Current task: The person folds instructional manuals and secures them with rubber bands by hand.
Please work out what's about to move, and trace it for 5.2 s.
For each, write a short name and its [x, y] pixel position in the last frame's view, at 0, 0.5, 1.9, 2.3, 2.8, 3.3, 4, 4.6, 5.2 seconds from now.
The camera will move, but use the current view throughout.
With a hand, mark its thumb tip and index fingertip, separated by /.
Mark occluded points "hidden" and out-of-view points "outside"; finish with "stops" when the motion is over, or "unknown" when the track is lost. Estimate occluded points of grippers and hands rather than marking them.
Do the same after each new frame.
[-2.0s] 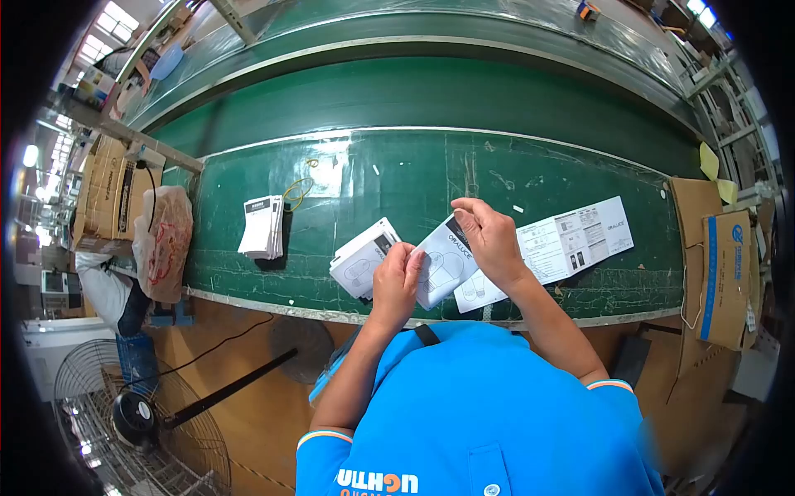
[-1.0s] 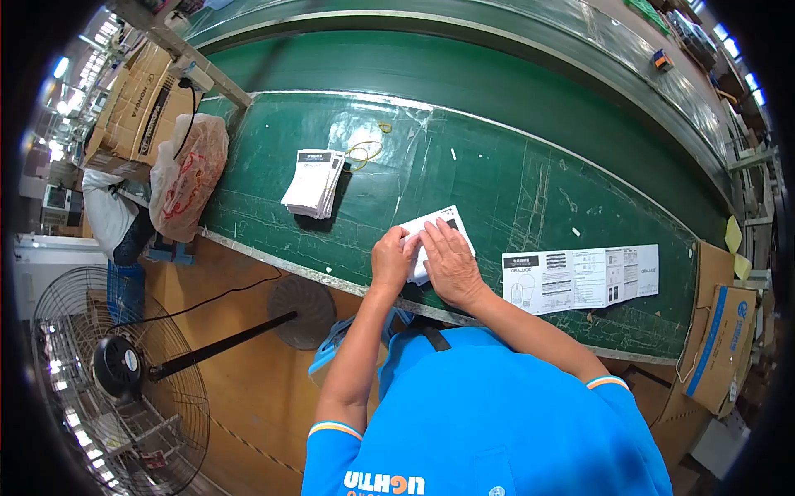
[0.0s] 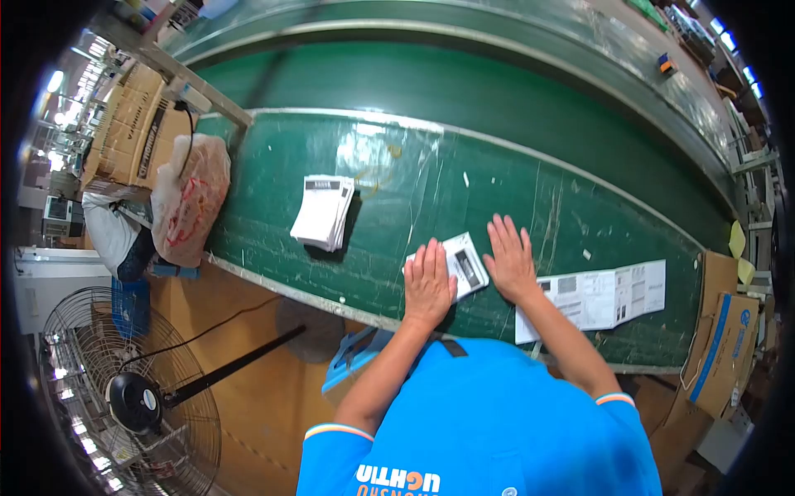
folded white manual: [457, 265] [463, 281] [288, 235] [319, 227] [323, 232] [324, 221] [333, 217] [326, 206] [322, 208]
small stack of folded manuals: [457, 269] [465, 289] [280, 239] [313, 227] [316, 231] [316, 219] [327, 217] [321, 206] [322, 207]
left hand: [453, 281]/[442, 249] [466, 284]/[443, 266] [267, 223]/[270, 219] [304, 216]/[311, 215] [318, 216]/[320, 218] [313, 205]/[316, 209] [323, 199]/[316, 208] [312, 209]/[297, 206] [316, 200]/[289, 184]
right hand: [489, 261]/[491, 230] [478, 299]/[472, 304] [341, 214]/[338, 209] [325, 207]/[323, 200] [331, 214]/[333, 211] [333, 211]/[343, 222] [338, 213]/[346, 219] [338, 204]/[349, 213] [369, 203]/[365, 175]

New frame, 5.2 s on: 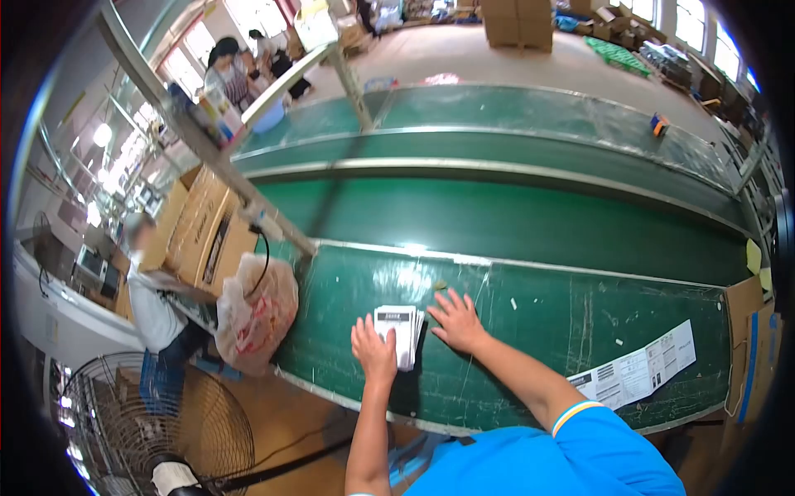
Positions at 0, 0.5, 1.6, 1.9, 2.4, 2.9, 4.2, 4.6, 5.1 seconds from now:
pile of long unfolded instruction sheets: [631, 376] [636, 375] [651, 351] [670, 350] stops
printed instruction manual sheet: hidden hidden hidden hidden hidden hidden [672, 351] [669, 355] [694, 359]
left hand: [393, 332]/[367, 317] outside [605, 372]/[610, 345] [612, 382]/[619, 358] [621, 386]/[615, 372] [627, 387]/[624, 379] [631, 375]/[627, 379] [629, 375]/[626, 378] [649, 408]/[663, 350]
right hand: [435, 332]/[430, 308] [588, 407]/[595, 394] [672, 359]/[694, 346] [643, 392]/[660, 367] [624, 395]/[636, 371] [628, 393]/[635, 383] [635, 383]/[632, 382] [642, 378]/[642, 377] [689, 399]/[695, 392]

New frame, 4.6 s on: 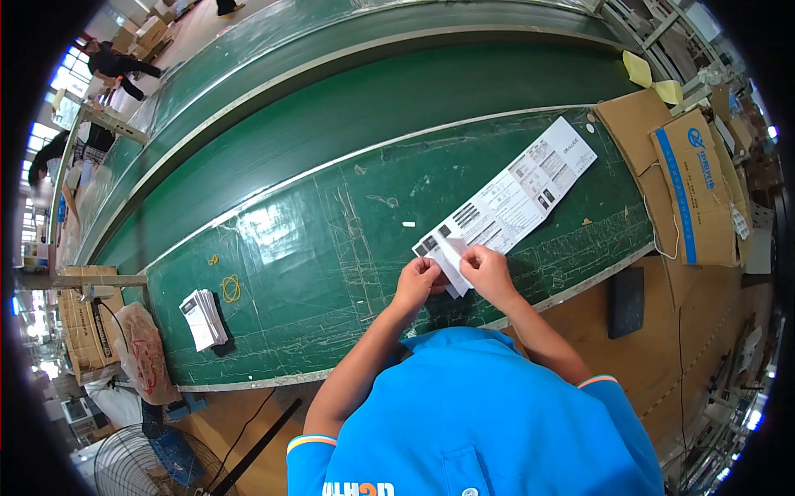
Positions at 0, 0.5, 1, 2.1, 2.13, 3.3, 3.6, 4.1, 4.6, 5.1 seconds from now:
printed instruction manual sheet: [499, 217] [483, 239] [505, 302] [524, 355] [520, 354] [305, 287] [308, 324] [327, 307] stops
left hand: [439, 263]/[439, 267] [425, 331]/[407, 241] [442, 335]/[439, 308] [491, 310]/[504, 322] [489, 311]/[502, 320] [259, 281]/[278, 260] [283, 297]/[289, 284] [299, 291]/[305, 284] stops
right hand: [460, 262]/[463, 260] [467, 330]/[475, 318] [626, 313]/[591, 257] [505, 412]/[512, 416] [503, 411]/[511, 416] [343, 297]/[339, 281] [327, 302]/[319, 277] [349, 279]/[350, 247] [363, 270]/[376, 253] [356, 267]/[367, 272]

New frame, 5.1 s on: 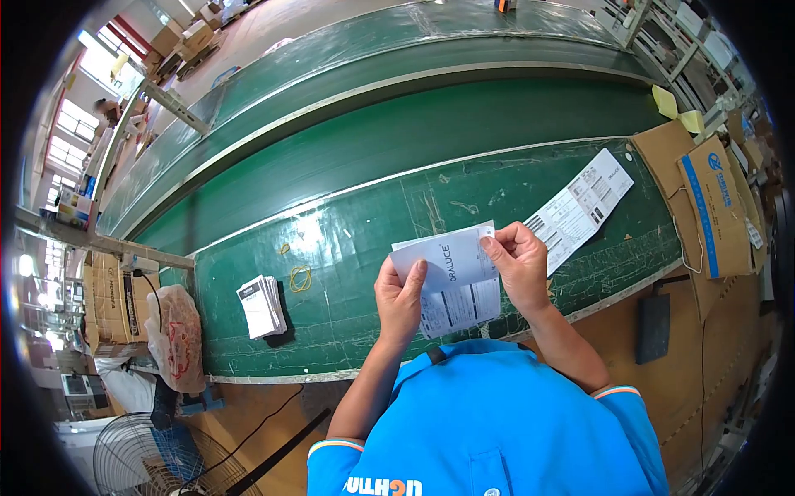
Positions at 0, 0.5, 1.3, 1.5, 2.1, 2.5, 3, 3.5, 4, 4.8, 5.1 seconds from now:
printed instruction manual sheet: [452, 278] [454, 279] [445, 244] [443, 240] [444, 245] [412, 272] [444, 267] [448, 265] [440, 255] [431, 253] [420, 253]
left hand: [421, 261]/[420, 256] [416, 266]/[424, 261] [413, 286]/[404, 280] [400, 279]/[395, 273] [413, 272]/[348, 251] [399, 308]/[410, 229] [419, 279]/[422, 253] [422, 271]/[423, 252] [421, 253]/[427, 242] [416, 268]/[430, 246] [413, 255]/[427, 241]
right hand: [485, 239]/[491, 245] [489, 245]/[496, 250] [488, 201]/[487, 203] [494, 192]/[495, 195] [490, 236]/[494, 237] [476, 305]/[480, 301] [487, 247]/[490, 251] [495, 243]/[497, 246] [482, 243]/[484, 236] [452, 281]/[446, 266] [439, 279]/[435, 268]

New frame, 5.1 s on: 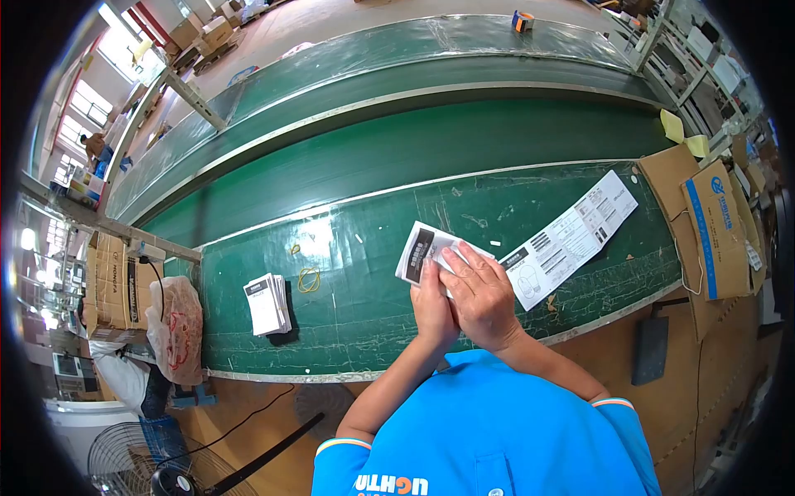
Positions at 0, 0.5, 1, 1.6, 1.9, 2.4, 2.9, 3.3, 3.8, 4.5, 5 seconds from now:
printed instruction manual sheet: [435, 259] [459, 282] [461, 289] [458, 286] [457, 286] [459, 284] [465, 285] [468, 287] [467, 287] [468, 289] [475, 293]
left hand: [427, 261]/[441, 249] [447, 274]/[450, 261] [446, 281]/[456, 272] [449, 289]/[460, 269] [438, 283]/[466, 269] [447, 278]/[467, 270] [454, 278]/[469, 271] [457, 285]/[468, 273] [457, 285]/[466, 273] [463, 289]/[468, 278] [451, 284]/[463, 271]
right hand: [452, 285]/[449, 274] [488, 265]/[482, 255] [475, 272]/[472, 271] [477, 266]/[483, 266] [476, 264]/[482, 264] [480, 259]/[486, 259] [470, 261]/[488, 253] [473, 260]/[488, 248] [480, 250]/[488, 252] stops

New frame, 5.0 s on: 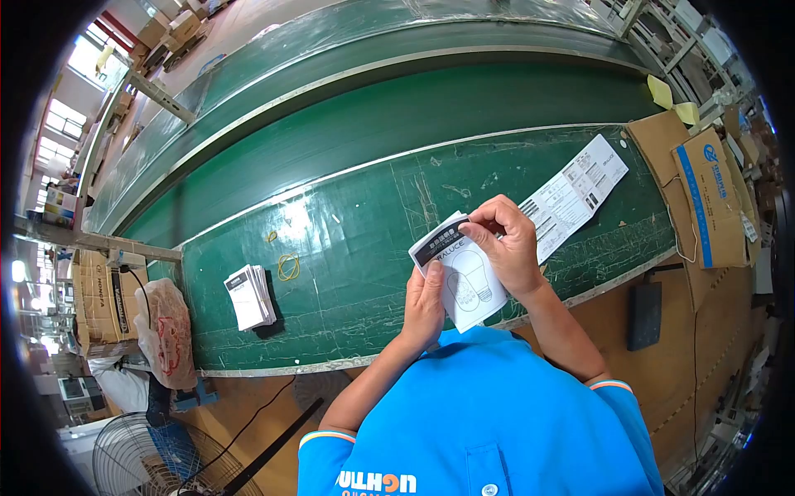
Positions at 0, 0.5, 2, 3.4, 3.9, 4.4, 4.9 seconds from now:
printed instruction manual sheet: [461, 272] [462, 269] [428, 245] [473, 270] [474, 270] [445, 270] [420, 267]
left hand: [433, 264]/[446, 247] [459, 279]/[455, 250] [392, 240]/[406, 223] [452, 277]/[454, 261] [453, 278]/[454, 265] [419, 264]/[419, 277] [403, 263]/[399, 242]
right hand: [463, 227]/[474, 223] [468, 230]/[477, 228] [463, 258]/[470, 246] [486, 231]/[476, 207] [483, 231]/[478, 213] [460, 235]/[463, 238] [436, 247]/[443, 249]

